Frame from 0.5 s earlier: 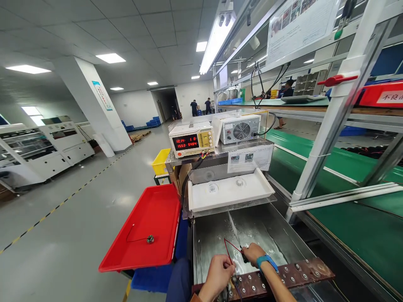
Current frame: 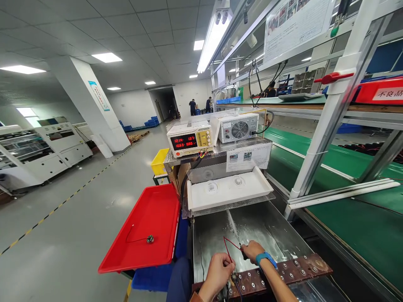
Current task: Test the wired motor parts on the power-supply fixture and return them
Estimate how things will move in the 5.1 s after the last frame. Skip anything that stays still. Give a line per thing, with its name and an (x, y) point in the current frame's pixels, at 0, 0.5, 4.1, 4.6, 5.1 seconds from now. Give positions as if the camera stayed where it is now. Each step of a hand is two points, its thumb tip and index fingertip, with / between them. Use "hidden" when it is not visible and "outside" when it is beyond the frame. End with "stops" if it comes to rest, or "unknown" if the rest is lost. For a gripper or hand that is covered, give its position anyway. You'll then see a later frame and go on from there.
black pump with red wire: (244, 253) (244, 252) outside hidden hidden

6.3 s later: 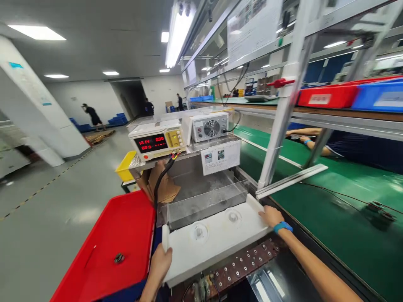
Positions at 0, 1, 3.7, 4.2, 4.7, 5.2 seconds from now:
white plastic fixture tray: (217, 236) (216, 237) (222, 242) stops
small round motor part with red wire: hidden hidden outside outside (300, 283) (197, 241)
left hand: (168, 247)/(169, 245) (174, 255)/(177, 248) unknown
right hand: (261, 213)/(264, 215) (260, 214)/(262, 215) outside outside unknown

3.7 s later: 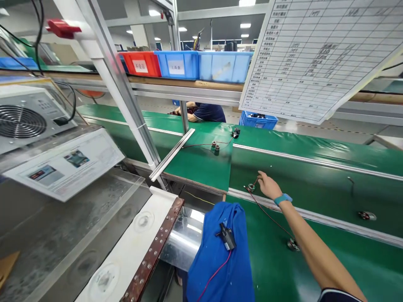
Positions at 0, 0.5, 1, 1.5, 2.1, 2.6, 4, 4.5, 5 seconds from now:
small round motor part with red wire: (251, 187) (247, 185) (190, 228) outside outside outside (96, 291) (93, 294) (93, 294)
right hand: (259, 181)/(256, 174) (246, 185)/(244, 180) unknown

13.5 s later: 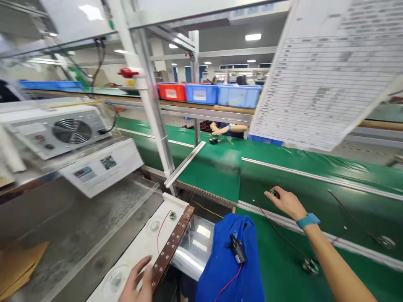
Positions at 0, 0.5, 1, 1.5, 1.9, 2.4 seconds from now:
small round motor part with red wire: (275, 194) (101, 270) outside (103, 296) (111, 289) (112, 287)
right hand: (266, 194)/(270, 196) (107, 275)/(100, 270) (119, 285)/outside (116, 295)/(113, 284) stops

